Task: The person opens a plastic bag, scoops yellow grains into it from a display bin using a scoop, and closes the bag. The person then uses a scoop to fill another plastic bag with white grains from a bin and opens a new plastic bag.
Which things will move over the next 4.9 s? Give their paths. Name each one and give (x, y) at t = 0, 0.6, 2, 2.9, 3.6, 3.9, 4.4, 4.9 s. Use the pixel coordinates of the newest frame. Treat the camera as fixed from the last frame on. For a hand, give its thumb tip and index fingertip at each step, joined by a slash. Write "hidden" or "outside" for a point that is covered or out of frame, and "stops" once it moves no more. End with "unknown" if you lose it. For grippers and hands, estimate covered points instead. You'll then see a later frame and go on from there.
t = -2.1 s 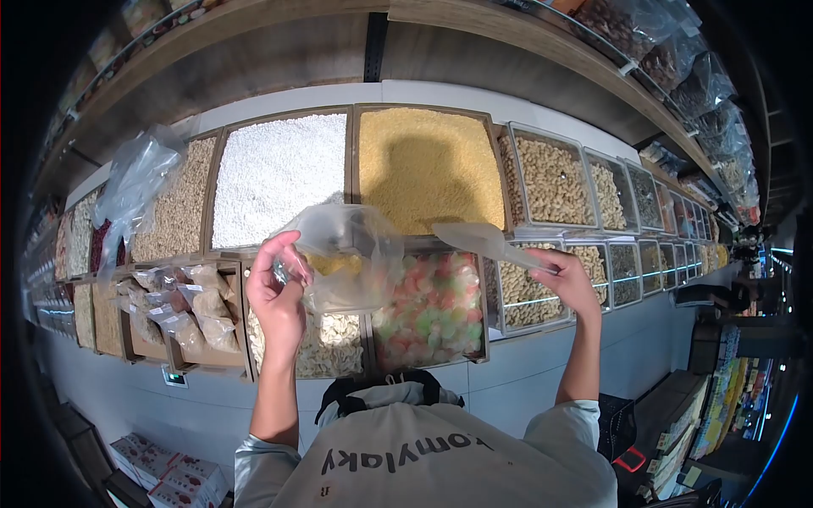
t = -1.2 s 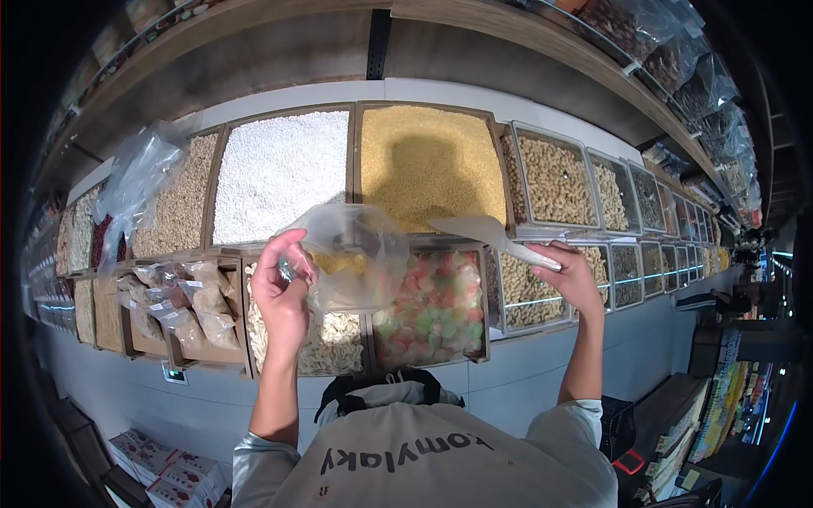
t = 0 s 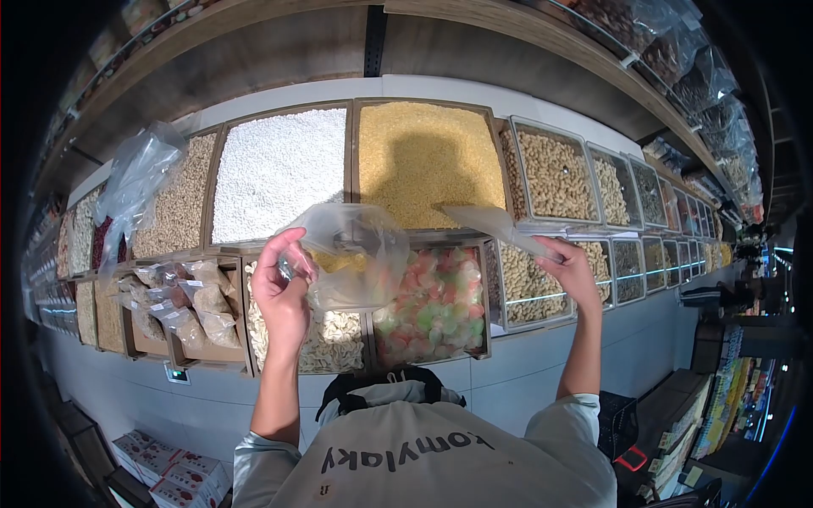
translucent plastic scoop: (493, 224) (520, 194) (474, 179) (448, 211) (400, 252) (485, 182) (474, 174) (464, 175)
plastic bag with yellow grains: (348, 257) (351, 257) (354, 255) (355, 259) (355, 262) (352, 262) (337, 284) (290, 296)
right hand: (538, 261)/(535, 239) (551, 225)/(552, 216) (514, 213)/(504, 215) (513, 244)/(496, 238) (461, 299)/(452, 272) (526, 227)/(527, 211) (508, 196)/(525, 185) (306, 333)/(326, 269)

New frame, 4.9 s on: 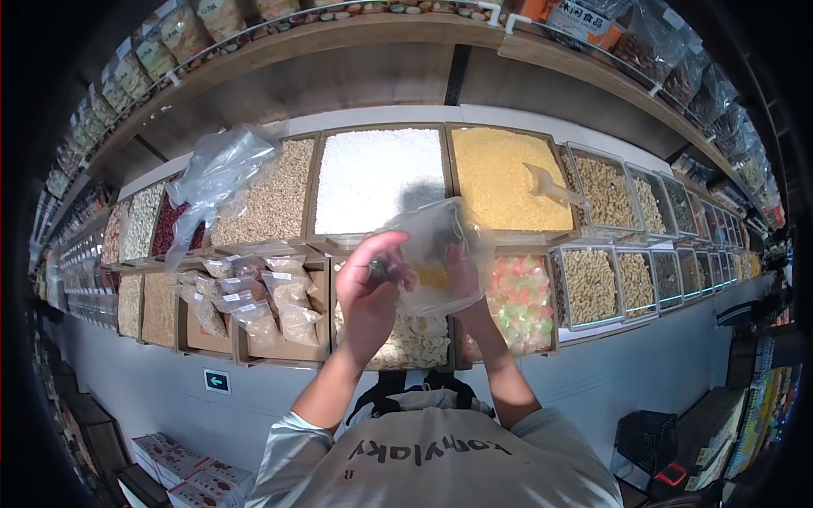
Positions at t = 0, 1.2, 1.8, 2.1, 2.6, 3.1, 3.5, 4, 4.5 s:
plastic bag with yellow grains: (438, 260) (363, 266) (445, 263) (449, 274) (425, 280) (429, 275) (395, 332) (411, 317) (408, 317)
left hand: (400, 285)/(405, 235) (408, 276)/(403, 258) (437, 281)/(436, 254) (391, 300)/(397, 245) (425, 335)/(430, 282) (428, 299)/(428, 285) (421, 315)/(420, 305) (409, 331)/(400, 307) (409, 330)/(404, 309)
right hand: (427, 308)/(449, 251) (360, 299)/(375, 286) (401, 299)/(412, 269) (416, 279)/(418, 273) (410, 305)/(416, 280) (434, 326)/(435, 289) (420, 311)/(397, 287) (408, 312)/(419, 309) (411, 306)/(418, 301)

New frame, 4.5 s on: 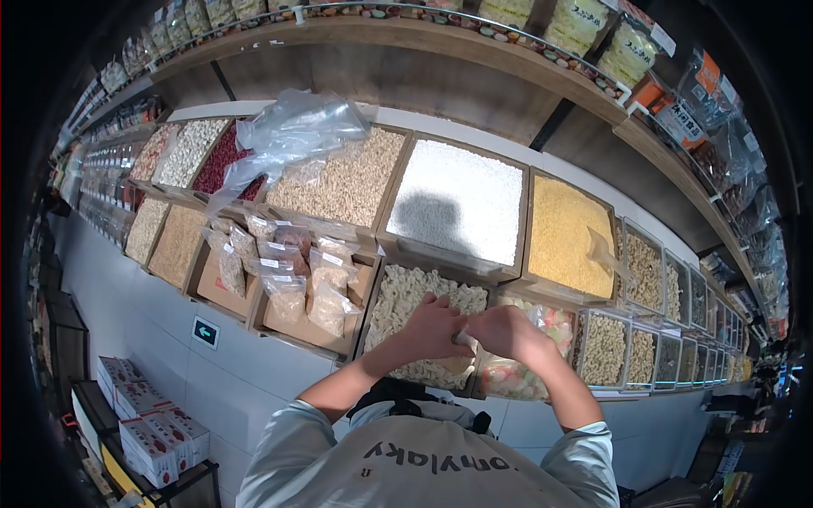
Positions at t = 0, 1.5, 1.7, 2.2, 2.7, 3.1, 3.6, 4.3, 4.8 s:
plastic bag with yellow grains: (469, 340) (464, 330) (461, 337) (455, 335) (482, 319) (485, 342) (494, 318) (475, 313) (395, 306)
left hand: (466, 353)/(464, 331) (446, 318)/(465, 321) (440, 311)/(465, 326) (445, 305)/(469, 324) (442, 310)/(458, 309) (451, 307)/(485, 322) (462, 322)/(478, 301) (464, 316)/(455, 293) (379, 294)/(390, 276)
right hand: (477, 331)/(482, 328) (480, 319)/(476, 310) (476, 330)/(471, 321) (483, 343)/(477, 336) (506, 315)/(501, 309) (486, 331)/(480, 326) (507, 327)/(507, 320) (498, 310)/(498, 309) (440, 288)/(439, 289)

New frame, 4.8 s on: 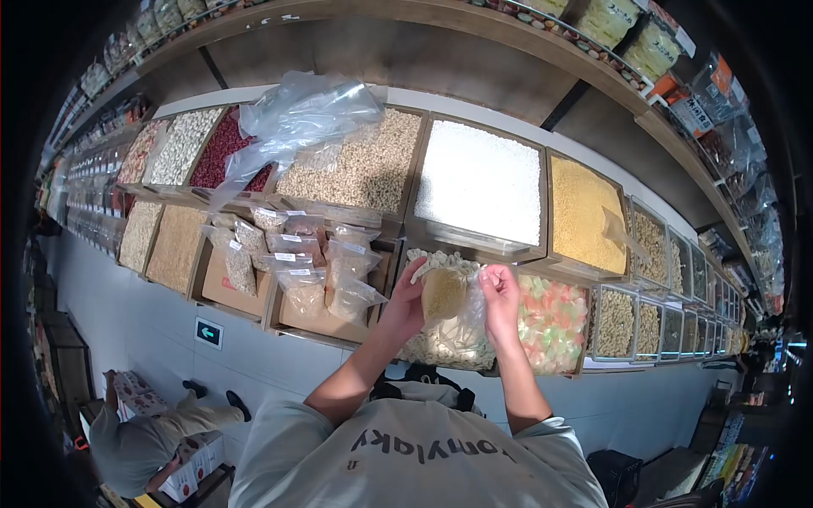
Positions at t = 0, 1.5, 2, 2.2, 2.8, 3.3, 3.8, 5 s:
plastic bag with yellow grains: (448, 296) (368, 300) (251, 294) (228, 279) (225, 270) (216, 269) stops
empty clear plastic bag: hidden hidden hidden hidden hidden hidden (207, 103) (513, 294)
left hand: (421, 283)/(429, 264) (341, 298)/(332, 263) (223, 288)/(222, 276) (200, 284)/(199, 276) (209, 280)/(203, 268) (199, 269)/(190, 260) (196, 241)/(198, 227) (274, 118)/(286, 130)
right hand: (483, 273)/(482, 274) (342, 284)/(340, 277) (213, 286)/(206, 270) (205, 287)/(203, 258) (231, 293)/(232, 275) (239, 163)/(245, 145) (224, 127)/(224, 128) (570, 346)/(573, 354)

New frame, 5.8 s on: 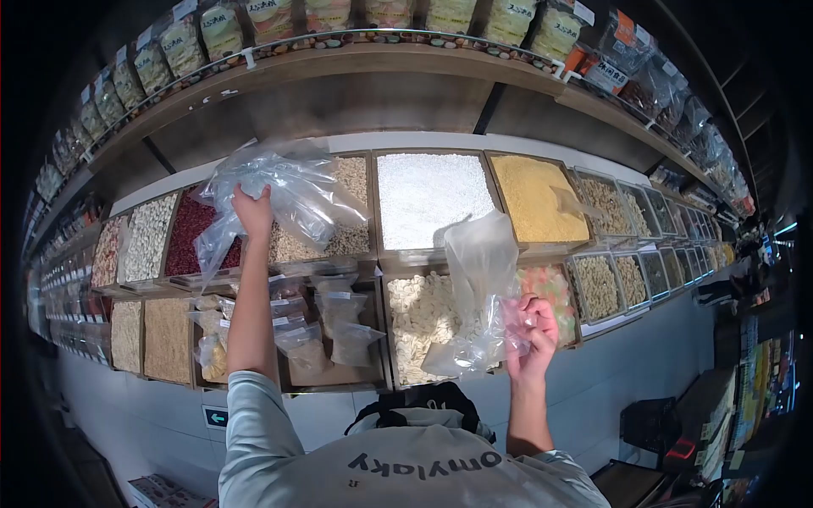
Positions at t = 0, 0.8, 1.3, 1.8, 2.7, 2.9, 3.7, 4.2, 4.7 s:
empty clear plastic bag: (480, 292) (530, 309) (553, 277) (541, 273) (572, 298) (568, 300) (551, 297) (570, 292) (559, 309)
bunch of clear plastic bags: (273, 193) (296, 194) stops
left hand: (267, 185)/(236, 186) (481, 280)/(482, 279) (512, 261)/(506, 265) (494, 232)/(490, 227) (574, 297)/(571, 292) (573, 301)/(570, 295) (515, 270)/(520, 274) (570, 304)/(570, 277) (533, 284)/(533, 282)
right hand: (521, 332)/(529, 313) (598, 280)/(581, 256) (590, 271)/(579, 268) (584, 281)/(582, 284) (582, 291)/(578, 290) (578, 292)/(579, 297) (587, 292)/(597, 296) (595, 282)/(596, 272) (601, 294)/(604, 278)

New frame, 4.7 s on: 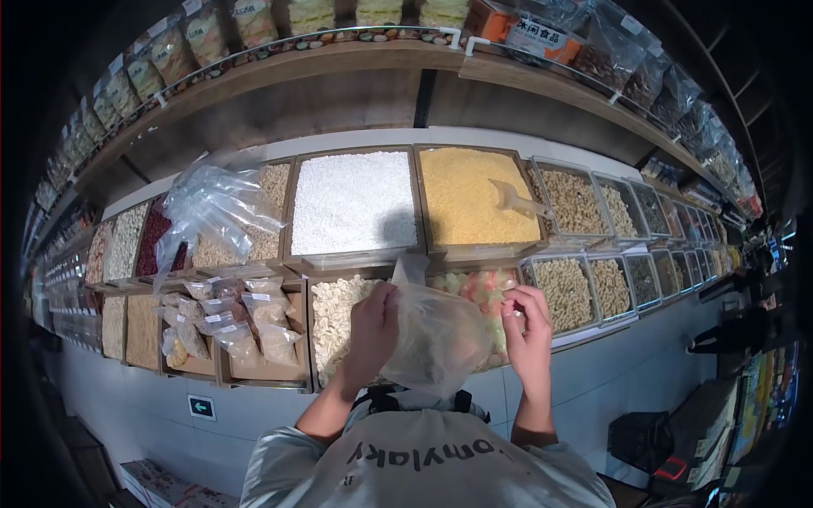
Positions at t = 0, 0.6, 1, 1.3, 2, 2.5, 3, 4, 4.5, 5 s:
translucent plastic scoop: (512, 198) (512, 198) (512, 198) (512, 198) (512, 198) (512, 198) (512, 198) (512, 198) (509, 198) (513, 176)
empty clear plastic bag: (432, 330) (477, 311) (472, 331) (440, 322) (407, 280) (385, 278) (369, 302) (476, 283) (419, 273) (327, 294)
left hand: (395, 298)/(397, 296) (434, 346)/(436, 339) (474, 405)/(471, 400) (409, 305)/(399, 310) (428, 345)/(438, 329) (381, 306)/(345, 270) (367, 378)/(367, 329) (431, 301)/(428, 303) (359, 301)/(361, 315) (280, 305)/(259, 308)
right hand: (497, 315)/(499, 296) (478, 271)/(487, 258) (470, 266)/(464, 258) (436, 304)/(438, 288) (415, 298)/(436, 248) (407, 319)/(434, 264) (404, 346)/(423, 300) (488, 297)/(489, 265) (522, 208)/(528, 199) (518, 205)/(522, 190)

